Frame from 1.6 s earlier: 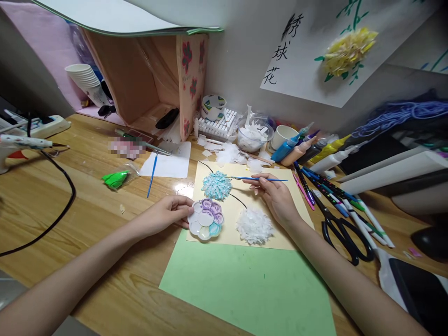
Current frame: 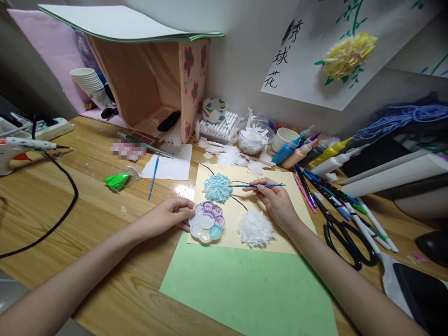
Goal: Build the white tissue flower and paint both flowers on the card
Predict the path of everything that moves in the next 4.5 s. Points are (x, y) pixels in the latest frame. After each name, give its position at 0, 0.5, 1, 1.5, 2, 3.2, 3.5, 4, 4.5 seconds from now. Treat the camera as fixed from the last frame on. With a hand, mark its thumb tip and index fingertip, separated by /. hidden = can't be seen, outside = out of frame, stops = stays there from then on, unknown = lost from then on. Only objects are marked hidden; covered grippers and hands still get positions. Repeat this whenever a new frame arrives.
flower-shaped paint palette: (207, 222) (207, 222) (207, 222) (198, 203) (197, 200) (201, 217) (202, 217) (202, 216) (192, 199)
thin blue paintbrush: (256, 186) (256, 186) (257, 185) (262, 212) (258, 221) (236, 168) (233, 170) (236, 169) (248, 188)
left hand: (201, 213)/(201, 216) (202, 212)/(200, 216) (202, 212)/(200, 216) (191, 199)/(190, 199) (189, 194)/(189, 196) (197, 208)/(197, 211) (197, 208)/(198, 210) (197, 208)/(196, 209) (184, 196)/(185, 194)
right hand: (256, 184)/(251, 184) (256, 184)/(252, 184) (259, 183)/(255, 184) (262, 214)/(246, 211) (257, 223)/(241, 219) (240, 160)/(232, 168) (237, 162)/(229, 169) (243, 161)/(233, 169) (244, 188)/(228, 195)

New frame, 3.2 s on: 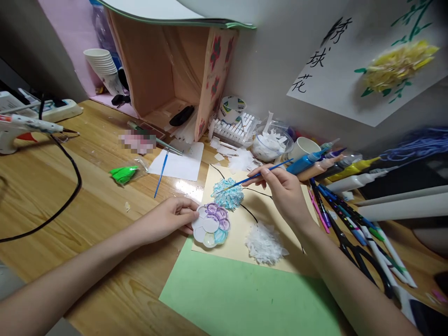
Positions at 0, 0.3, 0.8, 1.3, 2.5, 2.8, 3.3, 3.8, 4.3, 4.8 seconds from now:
flower-shaped paint palette: (211, 225) (211, 224) (211, 224) (202, 204) (209, 221) (213, 228) stops
thin blue paintbrush: (255, 176) (251, 178) (256, 178) (274, 204) (252, 182) (250, 184) (252, 185) (255, 188) stops
left hand: (207, 215)/(206, 217) (207, 215)/(206, 216) (207, 215)/(205, 214) (195, 200)/(195, 197) (203, 212)/(207, 212) (208, 219)/(211, 220) stops
right hand: (261, 168)/(249, 176) (257, 170)/(246, 176) (266, 171)/(252, 177) (268, 204)/(250, 209) (264, 171)/(253, 180) (256, 176)/(244, 182) (259, 179)/(245, 187) (256, 186)/(243, 193) (251, 193)/(240, 195) (253, 192)/(241, 194)

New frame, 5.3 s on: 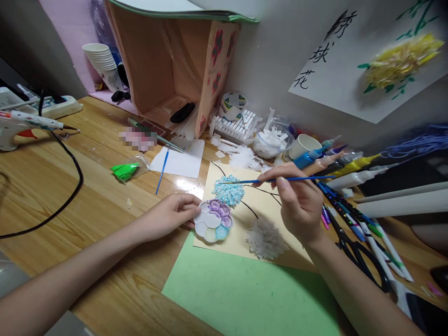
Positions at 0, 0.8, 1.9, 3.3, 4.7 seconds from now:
flower-shaped paint palette: (213, 220) (188, 178) (183, 179) (114, 149) (339, 203)
thin blue paintbrush: (273, 180) (263, 153) (211, 159) (177, 160) (167, 162)
left hand: (207, 210)/(208, 213) (183, 175)/(182, 178) (177, 173)/(186, 171) (118, 152)/(121, 159) (293, 194)/(268, 190)
right hand: (276, 178)/(259, 182) (264, 153)/(248, 152) (225, 158)/(219, 157) (185, 168)/(179, 171) unknown

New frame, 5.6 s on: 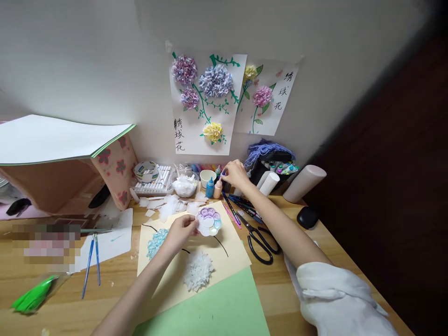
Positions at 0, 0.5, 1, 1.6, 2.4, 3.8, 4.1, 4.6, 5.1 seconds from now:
flower-shaped paint palette: (208, 221) (211, 227) (128, 267) (84, 310) stops
purple paint squeeze bottle: (225, 180) (247, 199) (230, 236) (155, 256) (119, 253) (105, 256) stops
left hand: (202, 222)/(199, 225) (206, 227)/(202, 229) (123, 268)/(124, 269) (88, 293)/(91, 304) (98, 282)/(110, 252) (90, 279)/(99, 262) (91, 279)/(99, 263) (90, 279)/(98, 265) (92, 278)/(98, 267)
right hand: (222, 176)/(223, 175) (249, 196)/(253, 192) (227, 238)/(226, 230) (138, 270)/(146, 255) (88, 279)/(113, 259) (70, 283)/(99, 263) (70, 286)/(99, 264) (70, 287)/(99, 266) (68, 289)/(99, 267)

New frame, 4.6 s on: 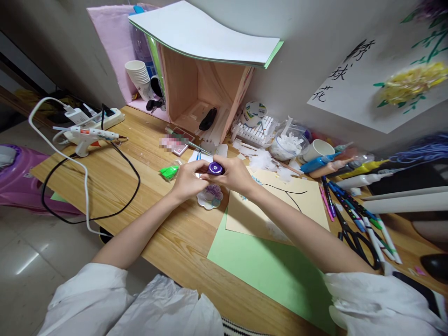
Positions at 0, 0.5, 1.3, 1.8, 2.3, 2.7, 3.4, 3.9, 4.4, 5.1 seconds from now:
purple paint squeeze bottle: (216, 169) (215, 170) (215, 168) (216, 166) (216, 165) (216, 167) (216, 168) (216, 168) (235, 166) (248, 148)
left hand: (207, 178)/(214, 172) (209, 179)/(213, 173) (207, 179)/(214, 169) (211, 178)/(215, 167) (208, 178)/(217, 168) (205, 179)/(215, 169) (204, 180)/(215, 171) (205, 179)/(215, 171) (203, 160)/(208, 154) (257, 144)/(251, 141)
right hand: (202, 176)/(219, 173) (202, 177)/(219, 174) (202, 175)/(220, 169) (202, 174)/(217, 167) (203, 173)/(219, 168) (201, 175)/(218, 171) (202, 175)/(218, 172) (204, 175)/(221, 171) (232, 157)/(242, 165) (260, 142)/(246, 152)

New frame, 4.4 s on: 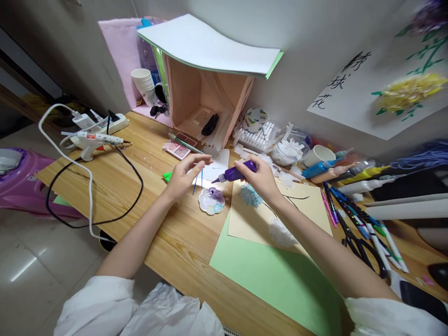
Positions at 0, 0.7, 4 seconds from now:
purple paint squeeze bottle: (237, 172) (251, 154) (401, 169)
left hand: (206, 166)/(211, 159) (260, 151)/(253, 147) unknown
right hand: (235, 163)/(244, 170) (262, 149)/(248, 158) (385, 183)/(374, 177)

